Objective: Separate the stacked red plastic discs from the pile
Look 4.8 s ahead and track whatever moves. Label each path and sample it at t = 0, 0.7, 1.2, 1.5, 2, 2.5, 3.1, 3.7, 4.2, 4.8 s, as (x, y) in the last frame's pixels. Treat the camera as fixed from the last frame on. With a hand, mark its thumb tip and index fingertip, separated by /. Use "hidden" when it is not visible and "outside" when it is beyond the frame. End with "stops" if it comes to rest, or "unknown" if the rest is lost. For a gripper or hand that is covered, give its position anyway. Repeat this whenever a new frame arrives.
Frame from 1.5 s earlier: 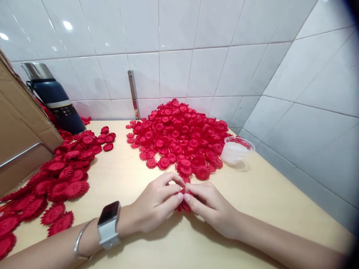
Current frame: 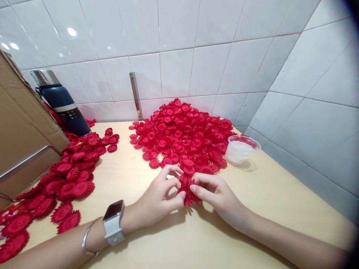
red plastic disc: (189, 191) (186, 188) (188, 186) (188, 187) (194, 194) (206, 203) (208, 186) (194, 192) (186, 187) (186, 184)
red plastic disc: hidden hidden hidden hidden (183, 198) (190, 210) (184, 220) (197, 214) stops
left hand: (184, 193)/(184, 201) (182, 190)/(190, 200) (184, 189)/(191, 200) (185, 191)/(192, 201) (187, 200)/(192, 209) (189, 210)/(193, 219) (186, 223)/(192, 229) (184, 187)/(190, 208) (181, 185)/(181, 199) (176, 180)/(181, 183)
right hand: (189, 187)/(197, 199) (181, 204)/(196, 202) (187, 191)/(193, 201) (189, 192)/(195, 200) (195, 198)/(202, 209) (206, 201)/(219, 206) (207, 185)/(221, 193) (191, 193)/(188, 194) (193, 188)/(188, 182) (188, 185)/(202, 200)

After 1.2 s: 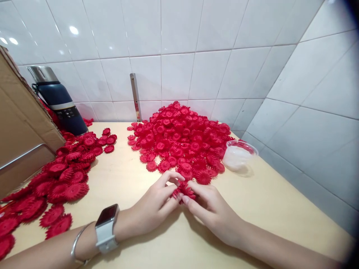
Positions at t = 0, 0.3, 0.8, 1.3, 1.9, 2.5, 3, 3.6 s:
red plastic disc: (186, 191) (186, 192) (191, 200) (203, 209) (205, 191) (191, 197) (183, 192) (184, 189)
red plastic disc: hidden hidden (180, 203) (187, 216) (180, 227) (194, 221) stops
left hand: (181, 194)/(188, 206) (182, 196)/(189, 207) (184, 205)/(189, 215) (186, 216)/(190, 225) (183, 230)/(188, 237) (181, 192)/(187, 214) (178, 190)/(178, 204) (174, 185)/(178, 187)
right hand: (184, 196)/(190, 207) (186, 197)/(192, 206) (193, 203)/(199, 215) (204, 208)/(217, 212) (205, 190)/(218, 199) (188, 198)/(185, 199) (191, 193)/(185, 187) (186, 190)/(199, 206)

